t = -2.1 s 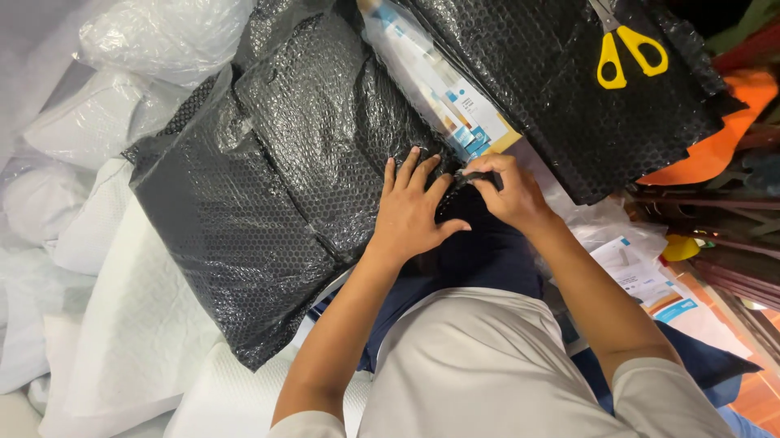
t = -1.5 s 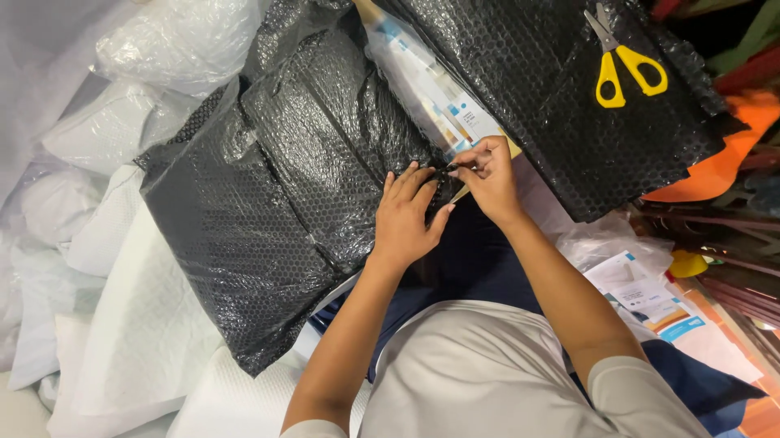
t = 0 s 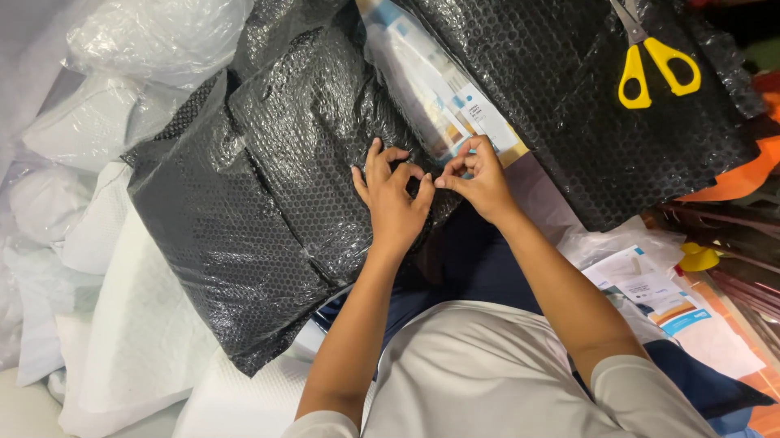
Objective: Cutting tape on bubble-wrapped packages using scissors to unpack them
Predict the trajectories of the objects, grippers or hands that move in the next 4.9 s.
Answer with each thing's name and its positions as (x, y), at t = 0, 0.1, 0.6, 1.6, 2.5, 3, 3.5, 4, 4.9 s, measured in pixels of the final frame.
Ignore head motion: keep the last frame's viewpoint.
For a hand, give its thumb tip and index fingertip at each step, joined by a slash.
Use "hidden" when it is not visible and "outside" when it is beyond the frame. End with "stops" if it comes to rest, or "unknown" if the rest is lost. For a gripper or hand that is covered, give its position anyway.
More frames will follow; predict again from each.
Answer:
black bubble-wrapped package: (283, 180) (282, 181) (278, 185) (275, 182) (274, 179) (267, 180) (257, 202) (258, 205) (235, 246)
left hand: (427, 178)/(421, 183) (427, 178)/(419, 173) (423, 178)/(401, 141) (423, 179)/(400, 142) (431, 186)/(396, 131) (431, 187)/(396, 130) (419, 173)/(387, 130) (214, 330)/(193, 325) (292, 365)/(285, 360)
right hand: (434, 181)/(461, 152) (435, 181)/(461, 152) (451, 166)/(463, 162) (435, 178)/(438, 168) (429, 177)/(434, 141) (421, 143)/(431, 135) (429, 228)/(435, 195) (424, 192)/(413, 165) (309, 339)/(303, 344)

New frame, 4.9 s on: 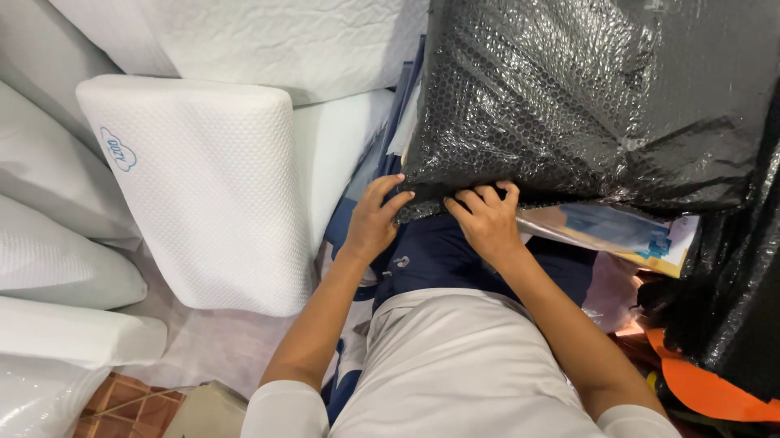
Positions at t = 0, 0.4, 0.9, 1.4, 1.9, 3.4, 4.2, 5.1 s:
black bubble-wrapped package: (591, 85) (595, 78) (586, 77) (573, 68) (590, 85) stops
left hand: (391, 199)/(412, 191) (404, 181)/(419, 181) (399, 154)/(410, 159) (477, 155)/(480, 154) (718, 224)/(732, 204) outside outside outside
right hand: (453, 203)/(448, 200) (450, 201)/(451, 202) (458, 188)/(457, 185) (730, 274)/(748, 272) outside outside (764, 358)/outside (777, 349)/outside

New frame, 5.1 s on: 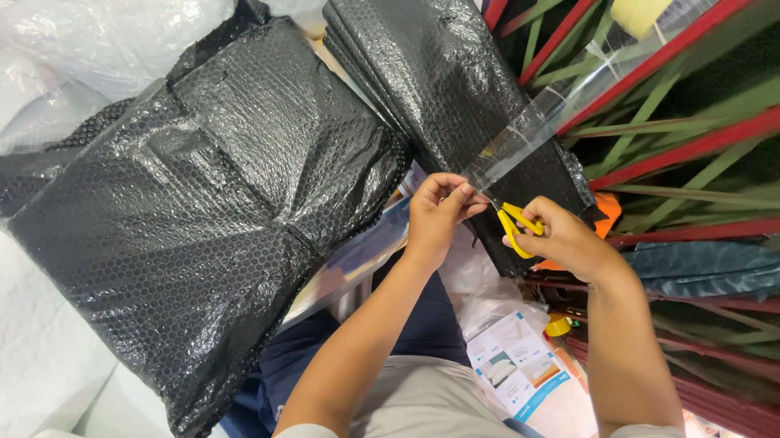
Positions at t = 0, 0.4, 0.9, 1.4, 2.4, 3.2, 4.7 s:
yellow-handled scissors: (509, 219) (510, 218) (513, 216) (514, 218) (553, 167) stops
piece of clear tape: (473, 183) (474, 182) (475, 186) (478, 191) (265, 308) (234, 419) (194, 399)
left hand: (466, 186)/(464, 183) (467, 187)/(464, 183) (469, 188)/(466, 184) (474, 192)/(469, 189) (264, 306)/(259, 308) (239, 410)/(233, 391) (163, 424)/(169, 414)
right hand: (515, 239)/(519, 224) (515, 237)/(519, 221) (515, 232)/(520, 220) (519, 232)/(523, 226) (463, 192)/(463, 177) (224, 427)/(236, 431) (209, 394)/(203, 403)

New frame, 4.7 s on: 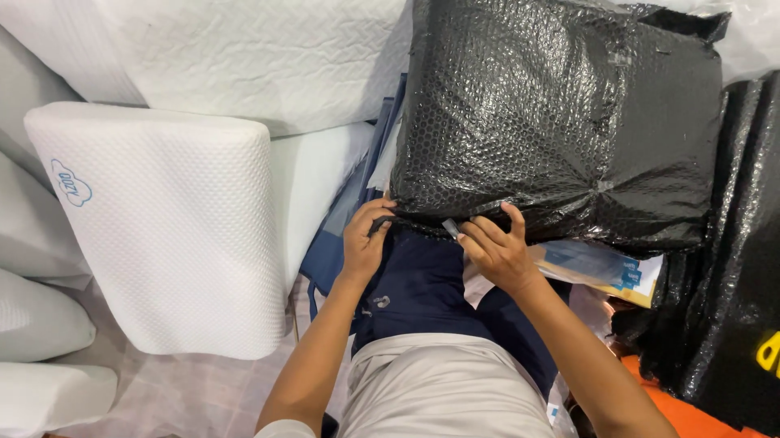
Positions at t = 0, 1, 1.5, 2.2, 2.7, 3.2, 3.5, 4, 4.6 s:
black bubble-wrapped package: (558, 122) (556, 122) (555, 125) (550, 130) (541, 131) (544, 129) (555, 128) (554, 129) (547, 130)
piece of clear tape: (451, 227) (455, 227) (483, 214) (440, 235) (429, 217) (429, 215) (432, 214) (480, 193) (434, 218)
left hand: (388, 215)/(394, 214) (390, 199)/(391, 200) (383, 186)/(387, 188) (382, 200)/(381, 197) (373, 217)/(378, 209) (377, 196)/(380, 197) (376, 180)/(384, 187) (370, 170)/(378, 188) (362, 178)/(376, 169)
right hand: (461, 235)/(460, 238) (456, 237)/(463, 231) (473, 226)/(489, 218) (444, 240)/(449, 239) (433, 222)/(434, 219) (429, 218)/(448, 206) (426, 225)/(447, 217) (465, 208)/(487, 205) (432, 218)/(436, 225)

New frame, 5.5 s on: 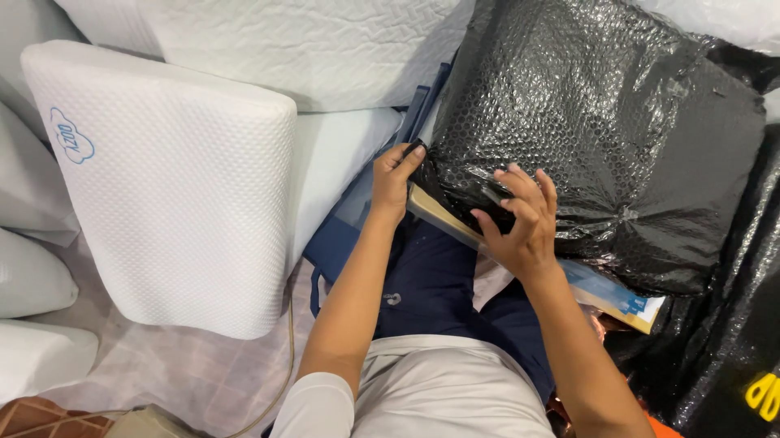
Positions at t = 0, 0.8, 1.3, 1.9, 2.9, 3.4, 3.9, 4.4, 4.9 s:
black bubble-wrapped package: (595, 144) (587, 131) (570, 121) (574, 113) (586, 107) (587, 107) (591, 108) (628, 121) (631, 142)
piece of clear tape: (495, 193) (432, 152) (434, 139) (440, 140) (440, 145) (446, 145) (448, 136) hidden hidden
left hand: (424, 148)/(424, 160) (447, 170)/(428, 159) (444, 187)/(431, 165) (449, 189)/(447, 157) (458, 186)/(456, 152) (459, 185)/(451, 152) (460, 181)/(450, 150) (465, 182)/(458, 152) (468, 181)/(455, 153)
right hand: (472, 209)/(502, 207) (441, 158)/(436, 124) (441, 147)/(436, 113) (443, 127)/(446, 109) (452, 137)/(452, 137) (458, 142)/(457, 129) (451, 128)/(460, 126) (453, 132)/(452, 124) (457, 131)/(448, 109)

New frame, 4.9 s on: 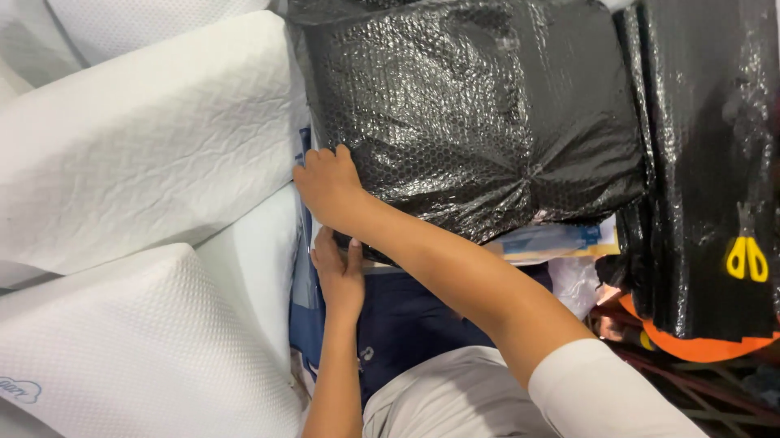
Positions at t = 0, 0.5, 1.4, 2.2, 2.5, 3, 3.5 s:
black bubble-wrapped package: (475, 122) (502, 146) (523, 161) (530, 152) (524, 145) (529, 152) (526, 153)
left hand: (354, 237)/(333, 216) (341, 237)/(332, 212) (432, 274)/(427, 260) (439, 257)/(424, 257) (440, 257)/(431, 253) (435, 247)/(427, 251) (430, 251)/(425, 241)
right hand: (328, 193)/(311, 179) (344, 166)/(342, 165) (461, 259)/(463, 261) (479, 246)/(476, 249) (476, 244)/(475, 245) (495, 245)/(504, 240) (490, 229)/(506, 228)

